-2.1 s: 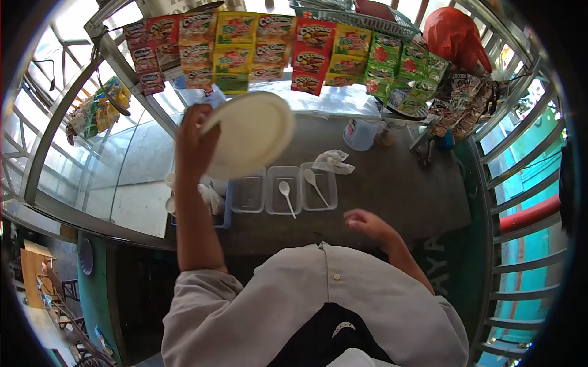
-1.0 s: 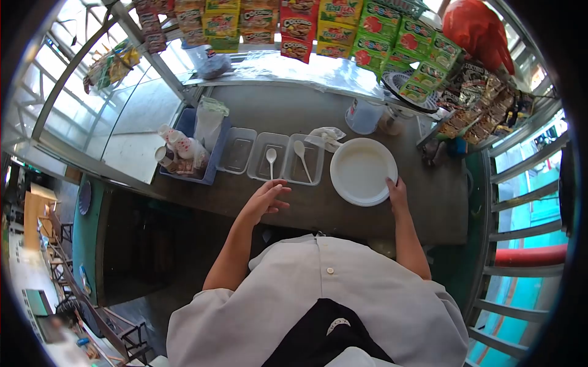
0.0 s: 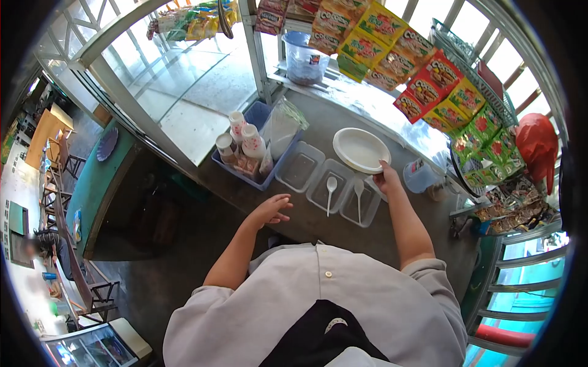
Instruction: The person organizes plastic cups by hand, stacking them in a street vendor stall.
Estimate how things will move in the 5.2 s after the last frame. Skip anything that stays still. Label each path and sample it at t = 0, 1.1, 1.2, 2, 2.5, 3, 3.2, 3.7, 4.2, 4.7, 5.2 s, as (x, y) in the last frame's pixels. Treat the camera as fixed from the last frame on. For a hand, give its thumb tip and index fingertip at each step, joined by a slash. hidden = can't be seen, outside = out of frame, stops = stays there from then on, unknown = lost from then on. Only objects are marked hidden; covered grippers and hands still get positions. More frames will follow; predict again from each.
white disposable plates: (361, 150) (321, 109) stops
clear bag of plastic spoons: (281, 128) (271, 119) (268, 109) (256, 96) (251, 114) (252, 114) (250, 108) (256, 108) (267, 112) (249, 115) (246, 118)
left hand: (287, 199)/(289, 197) (236, 121)/(248, 124) (238, 116)/(248, 114) (236, 103)/(266, 97) (229, 112)/(255, 106) (228, 117)/(244, 103) (234, 118)/(241, 98) (240, 111)/(252, 104) (231, 105)/(255, 105) (223, 113)/(238, 104) (220, 118)/(234, 110)
right hand: (380, 158)/(377, 162) (281, 117)/(280, 114) (279, 108)/(278, 106) (260, 120)/(253, 116) (259, 124)/(261, 110) (266, 124)/(281, 105) (266, 122)/(279, 99) (285, 118)/(284, 93) (297, 101)/(302, 76) (276, 136)/(285, 114) (268, 145)/(274, 116)

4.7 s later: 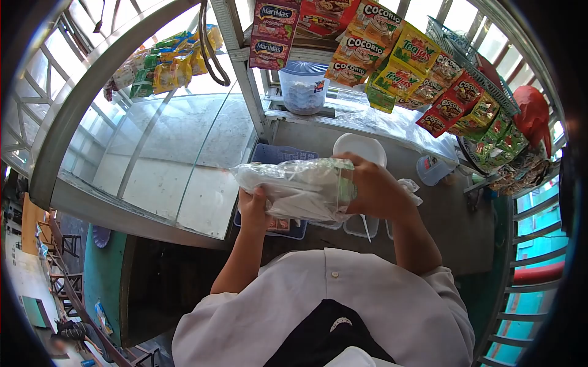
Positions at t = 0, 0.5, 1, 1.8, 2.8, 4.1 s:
white disposable plates: (360, 150) (360, 150) (360, 150) (360, 150) (362, 155) (274, 161)
clear bag of plastic spoons: (296, 189) (293, 192) (302, 152) (270, 134) stops
left hand: (255, 190)/(259, 166) (254, 197)/(258, 175) (245, 181)/(235, 160) (218, 190)/(221, 177) (233, 180)/(237, 169) (265, 192)/(256, 173)
right hand: (334, 204)/(333, 175) (327, 217)/(318, 179) (330, 142)/(330, 131) (306, 135)/(304, 128) (384, 167)/(383, 165) (288, 207)/(285, 181)

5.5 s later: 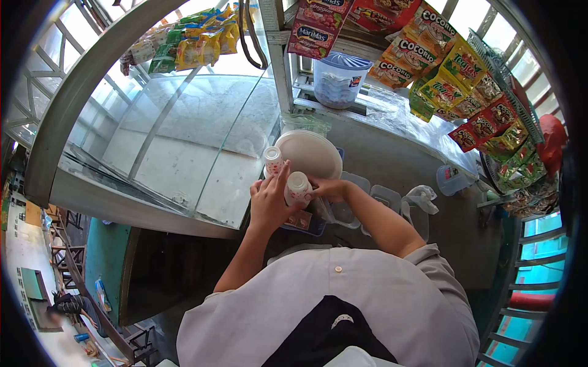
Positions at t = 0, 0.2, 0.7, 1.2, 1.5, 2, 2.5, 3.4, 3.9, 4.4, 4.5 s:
tall stack of red-dotted cups: (298, 188) (299, 187) (296, 186) (349, 163) (355, 166) (355, 172) (381, 157) (310, 176) (400, 163) (412, 168) (417, 171)
short stack of red-dotted cups: hidden hidden hidden hidden hidden hidden (302, 168) (268, 176) (279, 183) (325, 173) (328, 171)
left hand: (305, 204)/(290, 164) (300, 205)/(291, 175) (300, 202)/(288, 174) (327, 206)/(308, 157) (343, 200)/(329, 156) (342, 208)/(331, 171) (315, 194)/(299, 164) (287, 191)/(266, 168) (298, 198)/(273, 169) (334, 191)/(312, 160) (334, 189)/(319, 161)
right hand: (304, 198)/(295, 178) (303, 206)/(289, 189) (302, 201)/(296, 180) (365, 169)/(336, 161) (367, 171)/(353, 153) (340, 195)/(344, 166) (365, 172)/(368, 151) (312, 201)/(312, 175) (387, 175)/(397, 157) (407, 187)/(404, 165) (412, 191)/(409, 166)

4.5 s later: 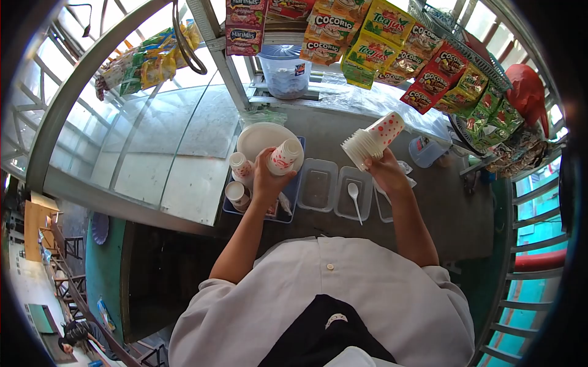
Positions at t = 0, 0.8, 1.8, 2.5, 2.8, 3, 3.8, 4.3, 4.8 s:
tall stack of red-dotted cups: (372, 140) (438, 188) (446, 189) (458, 219) (459, 220) (458, 223) (448, 226) (446, 223) (442, 227)
left hand: (293, 173)/(274, 149) (428, 225)/(426, 173) (454, 225)/(440, 181) (437, 240)/(441, 197) (435, 238)/(438, 196) (431, 235)/(431, 193) (417, 234)/(421, 198) (412, 234)/(424, 199) (410, 237)/(427, 203)
right hand: (366, 159)/(362, 138) (427, 219)/(427, 179) (452, 228)/(464, 194) (478, 241)/(487, 197) (480, 246)/(489, 202) (478, 253)/(494, 211) (474, 257)/(484, 214) (472, 246)/(482, 208) (461, 255)/(471, 213)

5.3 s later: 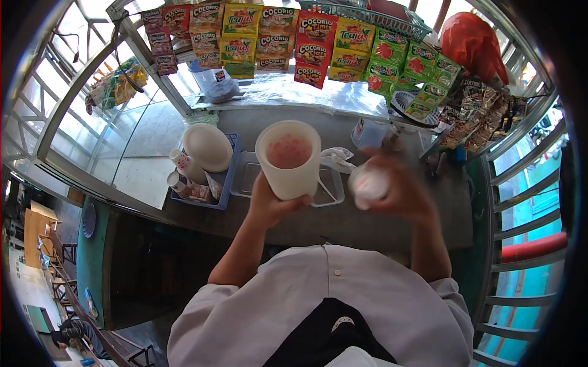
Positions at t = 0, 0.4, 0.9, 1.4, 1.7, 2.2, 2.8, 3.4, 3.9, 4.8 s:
tall stack of red-dotted cups: (289, 161) (305, 154) (316, 141) (229, 165) (209, 173) (196, 180) (180, 190) (175, 191) (190, 199) (194, 206)
single red-dotted cup: (369, 183) (330, 202) hidden hidden hidden hidden hidden hidden hidden hidden
left hand: (311, 202)/(295, 158) (329, 194)/(325, 155) (303, 195)/(298, 139) (229, 197)/(224, 153) (207, 200)/(204, 159) (196, 205)/(193, 165) (185, 211)/(179, 173) (181, 214)/(172, 176) (189, 219)/(184, 181) (192, 221)/(188, 185)
right hand: (369, 203)/(369, 150) (318, 214)/(333, 157) (296, 190)/(321, 134) (245, 188)/(238, 127) (223, 197)/(222, 141) (204, 208)/(206, 155) (185, 218)/(175, 169) (190, 215)/(168, 177) (205, 222)/(191, 187) (200, 237)/(194, 199)

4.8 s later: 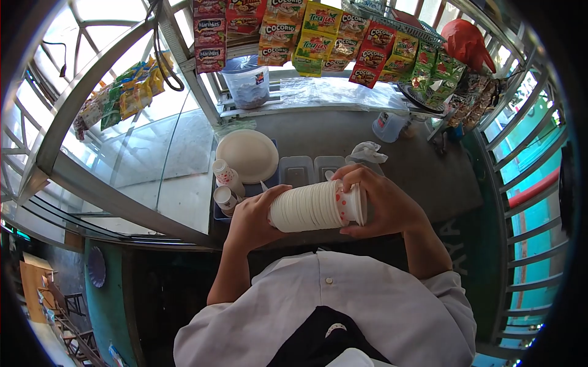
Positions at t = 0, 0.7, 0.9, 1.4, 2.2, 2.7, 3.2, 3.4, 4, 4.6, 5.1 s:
right hand: (345, 233)/(346, 190) (350, 220)/(347, 175) (356, 222)/(352, 173) (354, 221)/(359, 184) (345, 229)/(335, 178) (343, 228)/(342, 187) (353, 228)/(347, 189) (359, 230)/(347, 191) (360, 225)/(339, 187) (357, 217)/(339, 179) (355, 205)/(330, 172)

